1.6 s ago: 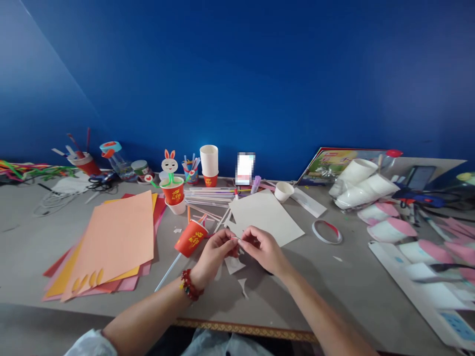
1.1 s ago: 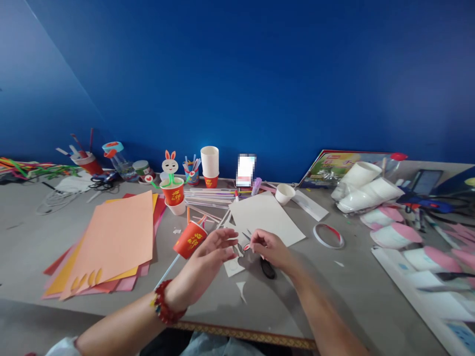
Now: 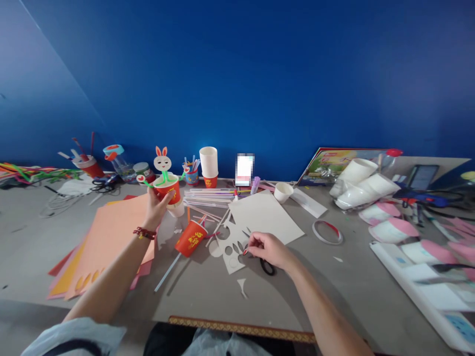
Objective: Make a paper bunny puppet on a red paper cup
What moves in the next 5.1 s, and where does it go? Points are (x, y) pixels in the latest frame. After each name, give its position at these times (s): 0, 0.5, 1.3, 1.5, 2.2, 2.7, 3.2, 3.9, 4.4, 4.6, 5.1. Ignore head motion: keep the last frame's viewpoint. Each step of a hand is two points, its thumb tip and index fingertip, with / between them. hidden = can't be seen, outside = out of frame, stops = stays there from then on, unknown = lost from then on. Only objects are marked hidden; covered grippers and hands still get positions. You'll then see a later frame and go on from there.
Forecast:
red paper cup bunny puppet: (167, 189) (155, 180) (229, 243) (235, 246) (235, 245) (236, 245) (236, 244) (236, 250) (233, 259) stops
left hand: (175, 191)/(165, 182) (160, 184)/(151, 178) (232, 247)/(228, 224) (241, 254)/(233, 224) (240, 262)/(233, 227) (242, 263)/(235, 229) (243, 264)/(235, 227) (207, 240)/(235, 233) (212, 237)/(235, 233) (216, 238)/(235, 233) (217, 241)/(238, 236)
right hand: (250, 249)/(251, 251) (250, 246)/(251, 249) (250, 244)/(251, 242) (252, 241)/(252, 236) (254, 240)/(257, 239) (253, 240)/(256, 239) (253, 240)/(256, 239) (254, 243)/(253, 243) (250, 248)/(251, 249) stops

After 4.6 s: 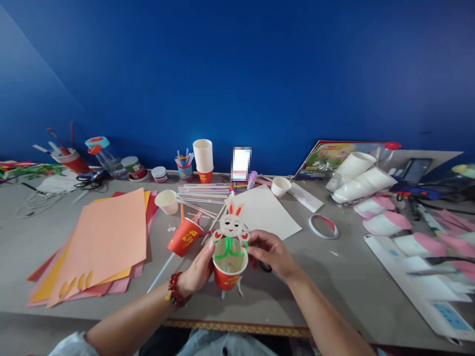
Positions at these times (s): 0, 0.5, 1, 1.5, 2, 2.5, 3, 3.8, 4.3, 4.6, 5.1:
red paper cup bunny puppet: (230, 260) (231, 260) (231, 261) (232, 246) (239, 252) (231, 248) (231, 248) (238, 244) stops
left hand: (212, 238)/(231, 231) (213, 241)/(234, 234) (207, 242)/(230, 231) (227, 260)/(225, 220) (236, 272)/(233, 231) (227, 257)/(224, 223) (226, 256)/(223, 222) (206, 230)/(211, 225) (216, 234)/(214, 228) (216, 234)/(216, 229) (216, 235)/(217, 232)
right hand: (247, 249)/(248, 248) (247, 248)/(248, 247) (248, 249)/(248, 249) (255, 240)/(253, 241) (249, 243)/(242, 232) (245, 252)/(235, 237) (241, 256)/(234, 235) (244, 251)/(243, 225) stops

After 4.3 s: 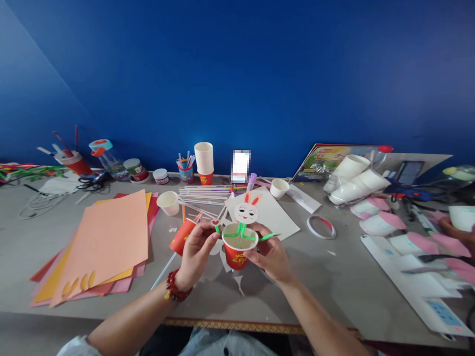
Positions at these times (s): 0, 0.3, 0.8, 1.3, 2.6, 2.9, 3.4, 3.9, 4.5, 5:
left hand: (217, 233)/(215, 228) (217, 234)/(217, 229) (218, 234)/(218, 232) (218, 234)/(218, 230) (232, 253)/(223, 228) (230, 250)/(220, 227) stops
right hand: (244, 251)/(244, 227) (244, 251)/(243, 228) (244, 251)/(243, 228) (246, 250)/(245, 228) (243, 249)/(244, 223) (249, 249)/(248, 220) (257, 235)/(256, 233) stops

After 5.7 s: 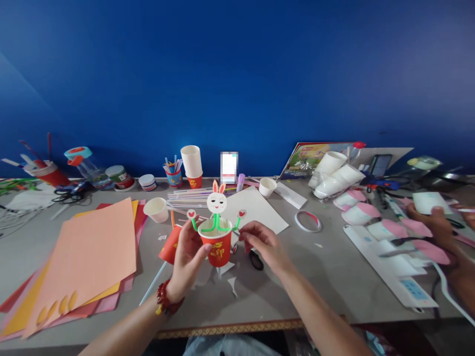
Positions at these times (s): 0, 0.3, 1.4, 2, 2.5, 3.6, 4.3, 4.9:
white tape roll: (308, 222) (308, 222) (254, 220) (231, 231) (227, 240) (228, 245) (227, 239) (216, 239)
left hand: (208, 242)/(195, 217) (203, 229)/(198, 216) (212, 233)/(202, 216) (228, 260)/(235, 242) (220, 256)/(225, 254) (217, 253)/(223, 246) (222, 254)/(223, 243) (222, 255)/(227, 251)
right hand: (242, 233)/(241, 233) (288, 227)/(288, 226) (263, 238)/(257, 236) (242, 250)/(234, 249) (240, 249)/(240, 237) (240, 245)/(232, 234) (226, 259)/(234, 262) (233, 254)/(227, 245)

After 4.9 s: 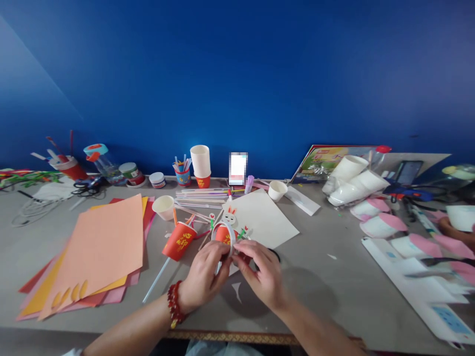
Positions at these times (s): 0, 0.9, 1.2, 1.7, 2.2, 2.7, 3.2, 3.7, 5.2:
red paper cup bunny puppet: (226, 235) (226, 235) (226, 235) (226, 235) (226, 235) (226, 235) (224, 248) (230, 243) (231, 252)
white tape roll: (223, 241) (222, 239) (222, 240) (223, 242) (224, 242) (211, 227) (202, 224) (200, 224) (213, 237)
left hand: (227, 259)/(233, 255) (227, 257)/(234, 251) (227, 257)/(233, 253) (225, 259)/(232, 261) (218, 252)/(225, 251) (215, 247)/(221, 236) (211, 237)/(214, 226) (213, 236)/(214, 227) (233, 274)/(235, 246)
right hand: (239, 258)/(233, 248) (239, 255)/(238, 255) (237, 255)/(235, 256) (237, 262)/(233, 265) (243, 259)/(240, 255) (260, 229)/(260, 218) (240, 237)/(241, 217) (245, 237)/(251, 213) (257, 248)/(257, 250)

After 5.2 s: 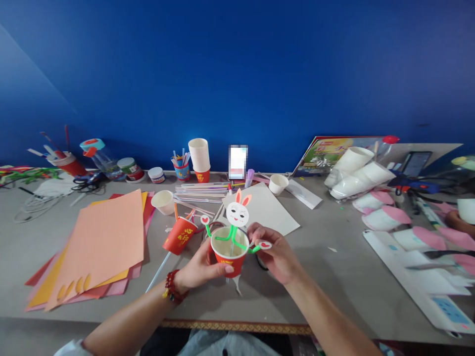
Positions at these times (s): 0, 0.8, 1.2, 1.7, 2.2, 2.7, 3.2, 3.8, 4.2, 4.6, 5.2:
red paper cup bunny puppet: (229, 247) (230, 249) (228, 248) (225, 247) (222, 245) (220, 244) (221, 245) (213, 243) (213, 242) (217, 243) (186, 219)
left hand: (232, 269)/(235, 241) (231, 268)/(233, 239) (228, 267)/(231, 238) (225, 266)/(228, 236) (228, 263)/(224, 228) (232, 264)/(224, 228) (230, 264)/(223, 232) (228, 261)/(219, 234) (229, 259)/(221, 240) (228, 259)/(218, 230) (191, 216)/(188, 207)
right hand: (256, 243)/(257, 245) (256, 245)/(255, 247) (255, 245)/(251, 245) (256, 245)/(247, 245) (255, 254)/(245, 245) (250, 253)/(241, 237) (249, 256)/(239, 242) (239, 263)/(237, 235) (235, 274)/(234, 231) (237, 261)/(235, 234) (233, 249)/(227, 247)

